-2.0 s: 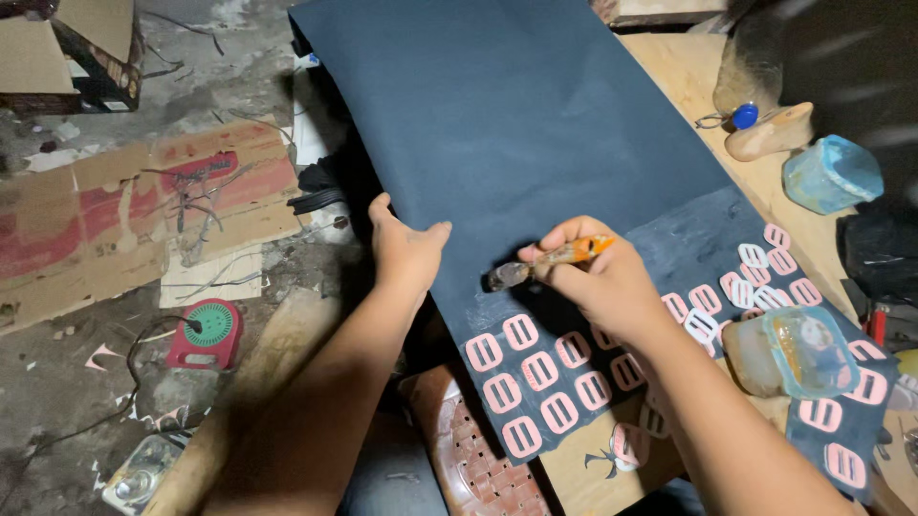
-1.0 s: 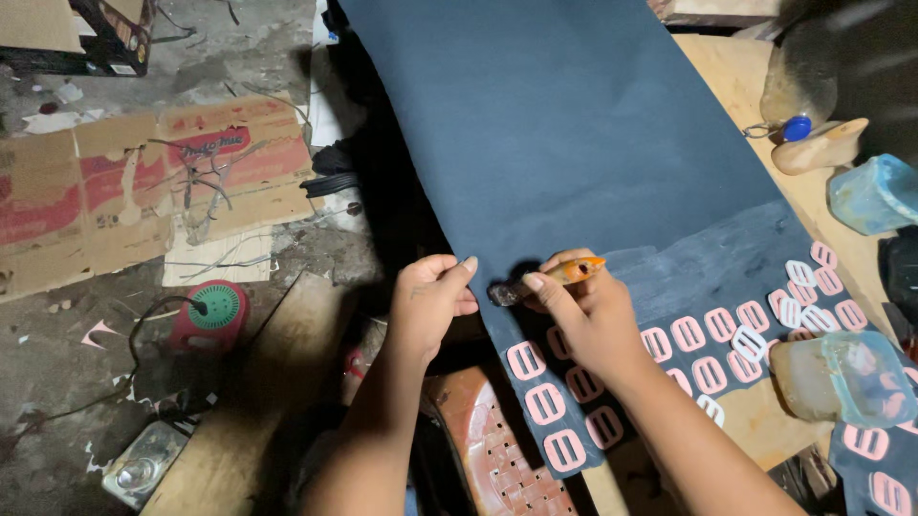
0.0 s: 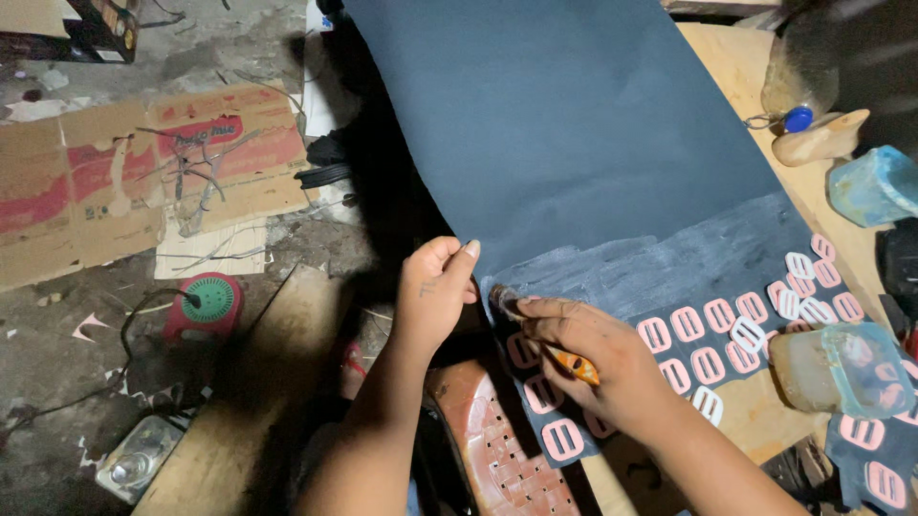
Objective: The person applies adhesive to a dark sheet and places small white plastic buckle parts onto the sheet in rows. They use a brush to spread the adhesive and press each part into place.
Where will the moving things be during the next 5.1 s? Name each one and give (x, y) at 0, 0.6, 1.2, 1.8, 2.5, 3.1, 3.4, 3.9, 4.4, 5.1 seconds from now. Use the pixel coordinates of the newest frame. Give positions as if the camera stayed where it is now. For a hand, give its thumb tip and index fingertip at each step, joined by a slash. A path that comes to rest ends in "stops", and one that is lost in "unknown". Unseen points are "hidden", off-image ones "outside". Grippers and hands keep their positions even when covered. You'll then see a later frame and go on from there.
orange-handled glue brush: (545, 338) (564, 339) (560, 303) (566, 323) (511, 280) (554, 276) (571, 274) (599, 254) (655, 212) (697, 214)
large dark sheet: (588, 186) (585, 186) (586, 180) (584, 178) (584, 180) (584, 176) (582, 173) (578, 170) (567, 169) (576, 160)
left hand: (475, 245)/(478, 260) (470, 251)/(472, 272) (465, 251)/(466, 275) (460, 253)/(461, 276) (457, 251)/(457, 277) (457, 250)/(460, 275) (455, 251)/(457, 276) (448, 248)/(453, 272) (442, 248)/(447, 273) (533, 186)/(532, 169)
right hand: (543, 365)/(538, 334) (557, 356)/(549, 342) (567, 319)/(561, 307) (561, 344)/(553, 333) (512, 301)/(515, 286) (540, 300)/(564, 284) (548, 295)/(573, 284) (580, 277)/(594, 261) (630, 219)/(655, 210) (678, 212)/(683, 211)

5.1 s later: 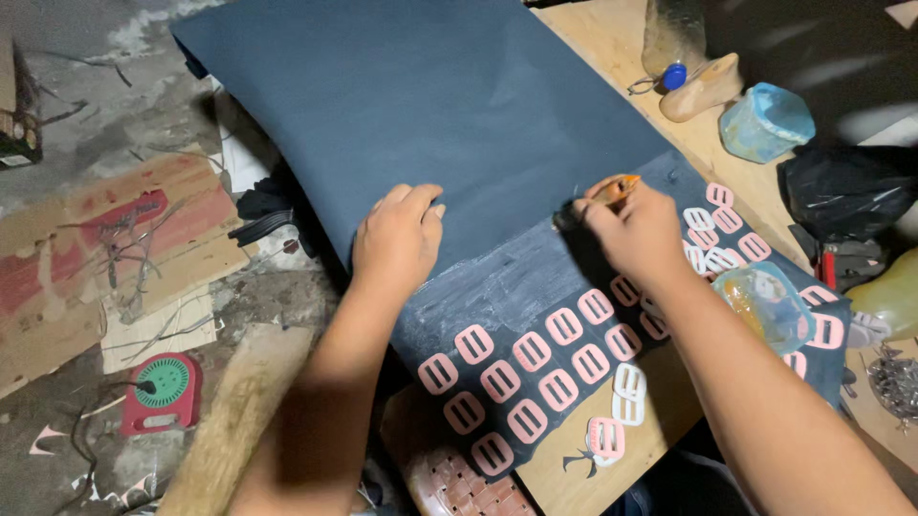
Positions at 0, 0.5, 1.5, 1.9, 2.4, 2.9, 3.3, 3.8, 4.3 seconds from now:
orange-handled glue brush: (598, 199) (797, 283) (569, 222) (666, 156) (701, 129) (742, 168) (637, 174) (547, 234) (598, 248)
right hand: (580, 201)/(587, 199) (773, 286)/(786, 281) (559, 228)/(567, 222) (656, 158)/(665, 154) (688, 131)/(697, 124) (732, 175)/(728, 169) (622, 183)/(623, 179) (538, 236)/(534, 239) (592, 252)/(591, 249)

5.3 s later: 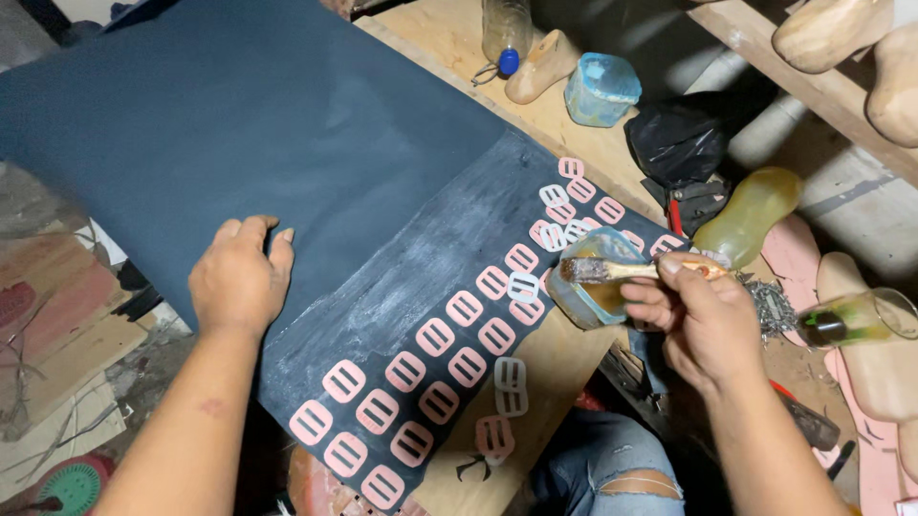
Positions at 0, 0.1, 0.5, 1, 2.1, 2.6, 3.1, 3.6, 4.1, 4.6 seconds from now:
orange-handled glue brush: (638, 269) (642, 267) (637, 275) (625, 325) stops
open translucent tub of amber glue: (598, 280) (598, 280) (598, 280) (598, 280) (598, 280) (598, 280) (598, 280) (598, 280) (598, 280) (600, 301)
large dark sheet: (316, 193) (316, 193) (316, 193) (316, 193) (315, 214) (317, 207) (312, 214) (306, 206) (307, 212) (308, 220)
left hand: (287, 233)/(272, 225) (283, 238)/(270, 230) (279, 242)/(272, 227) (296, 387)/(256, 360) (366, 454)/(367, 434) (378, 430)/(371, 406) (318, 464)/(323, 447) (326, 467)/(334, 455) (330, 466)/(339, 462) (341, 462)/(346, 460)
right hand: (678, 265)/(664, 263) (671, 271)/(663, 269) (670, 298)/(669, 286) (616, 358)/(604, 353) (502, 437)/(495, 446) (474, 450)/(469, 461) (610, 379)/(585, 382) (856, 375)/(844, 380) (563, 357)/(627, 303) (580, 331)/(642, 291)

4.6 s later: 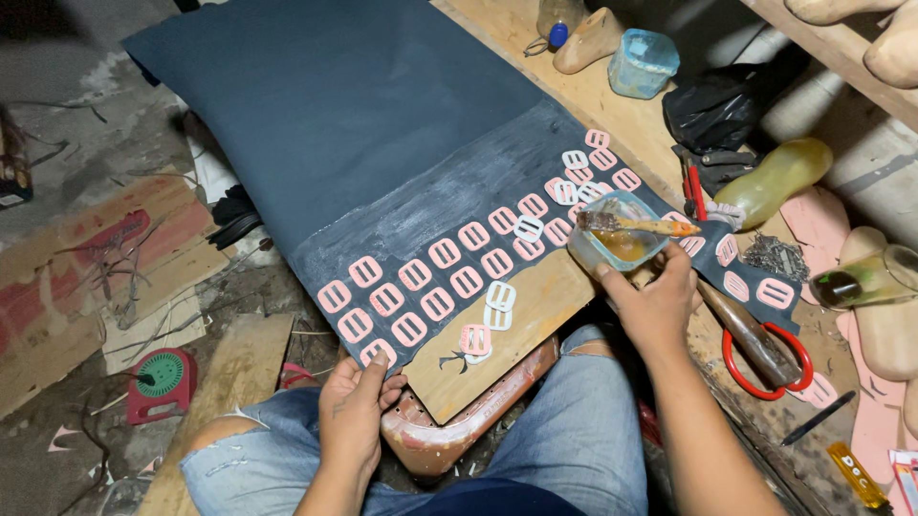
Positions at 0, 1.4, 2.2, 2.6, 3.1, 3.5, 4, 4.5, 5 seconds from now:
open translucent tub of amber glue: (618, 235) (545, 289) stops
small pink and white buckle part: (475, 340) (475, 340) (475, 340) (475, 340) (475, 340) (466, 343) (452, 352) (447, 341) (401, 320)
small white buckle part: hidden (611, 209) (602, 268) stops
left hand: (381, 353)/(385, 355) (419, 362)/(389, 330) (376, 371)/(346, 352) (570, 446)/(568, 398) (376, 410)/(365, 384) (355, 373)/(341, 352) (456, 364)/(448, 340) (452, 380)/(446, 332) (377, 337)/(369, 315)
right hand: (601, 274)/(665, 244) (597, 223)/(603, 196) (818, 294)/(815, 320) (603, 448)/(586, 421) (521, 413)/(513, 384) (486, 349)/(484, 328) (489, 339)/(487, 330) (481, 327)/(477, 315) (424, 307)/(424, 301)

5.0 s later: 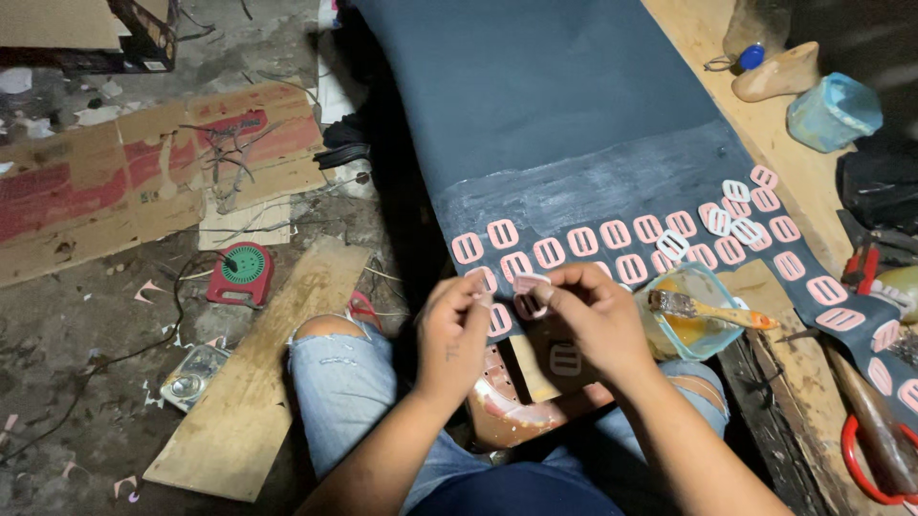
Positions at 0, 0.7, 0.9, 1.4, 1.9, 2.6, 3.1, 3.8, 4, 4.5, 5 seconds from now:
large dark sheet: (559, 136) (553, 134) (552, 137) (553, 139) (556, 143) (553, 143) (552, 142) (555, 154) (556, 140) stops
small pink and white buckle part: (531, 294) (471, 215) (473, 215) (462, 217) (462, 220) (461, 221) (457, 218) stops
small pink and white buckle part: (565, 358) (565, 358) (565, 358) (565, 358) (565, 358) (565, 358) (565, 358) (568, 371) (563, 373) (546, 378) (535, 379)
small dark offcut scrap: (563, 352) (563, 352) (563, 352) (563, 352) (563, 352) (563, 352) (563, 352) (563, 352) (559, 361) (552, 358) (550, 366)
left hand: (486, 302)/(483, 278) (444, 226)/(455, 226) (447, 225)/(455, 224) (451, 225)/(460, 224) (451, 228)/(458, 227) (453, 225)/(462, 228) (459, 228)/(465, 231) (455, 227)/(447, 223) (461, 286)/(453, 282) (537, 404)/(524, 364) (549, 408)/(538, 366)
right hand: (545, 289)/(544, 283) (494, 213)/(491, 215) (496, 207)/(488, 209) (468, 208)/(466, 208) (466, 210)/(464, 209) (468, 210)/(465, 204) (494, 230)/(475, 219) (574, 385)/(584, 359) (573, 379)/(581, 366) (559, 379)/(570, 346) (557, 373)/(554, 379)

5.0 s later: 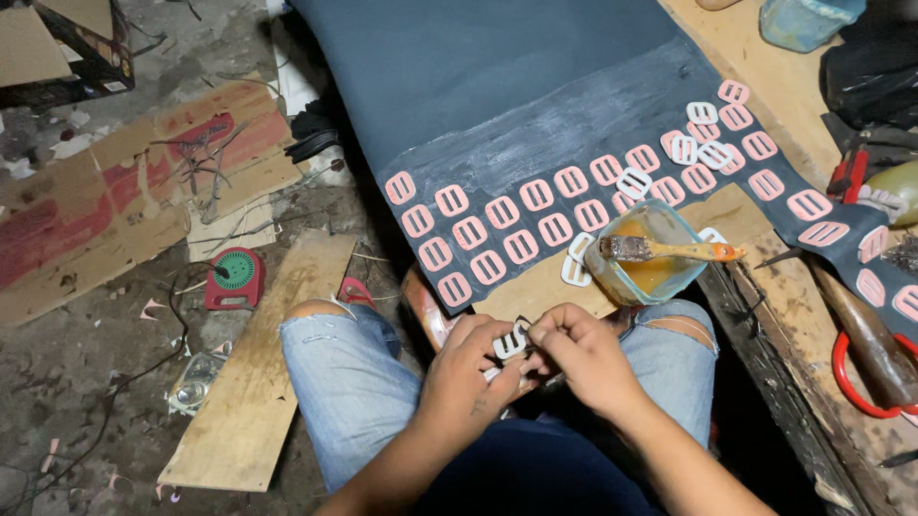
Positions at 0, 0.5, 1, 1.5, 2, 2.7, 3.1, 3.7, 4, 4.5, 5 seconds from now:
large dark sheet: (499, 93) (499, 93) (499, 93) (496, 81) (490, 85) (480, 70) stops
small pink and white buckle part: (511, 341) (478, 312) (472, 269) (451, 174) (449, 172) (443, 173) (436, 168) stops
small dark offcut scrap: (524, 327) (560, 377) (530, 332) (496, 281) stops
left hand: (526, 368)/(511, 328) (468, 314)/(475, 301) (465, 272)/(466, 249) (419, 230)/(406, 220) (423, 235)/(409, 220) (436, 190)/(440, 179) (436, 187)/(441, 181) (433, 193)/(437, 182) (427, 196)/(431, 190) (435, 206)/(442, 204) (425, 199)/(431, 198)
right hand: (537, 332)/(535, 338) (571, 389)/(573, 375) (489, 263)/(490, 260) (468, 166)/(469, 169) (465, 164)/(464, 167) (467, 168)/(471, 171) (508, 241)/(512, 240) (636, 309)/(728, 262) (638, 298)/(708, 242) unknown

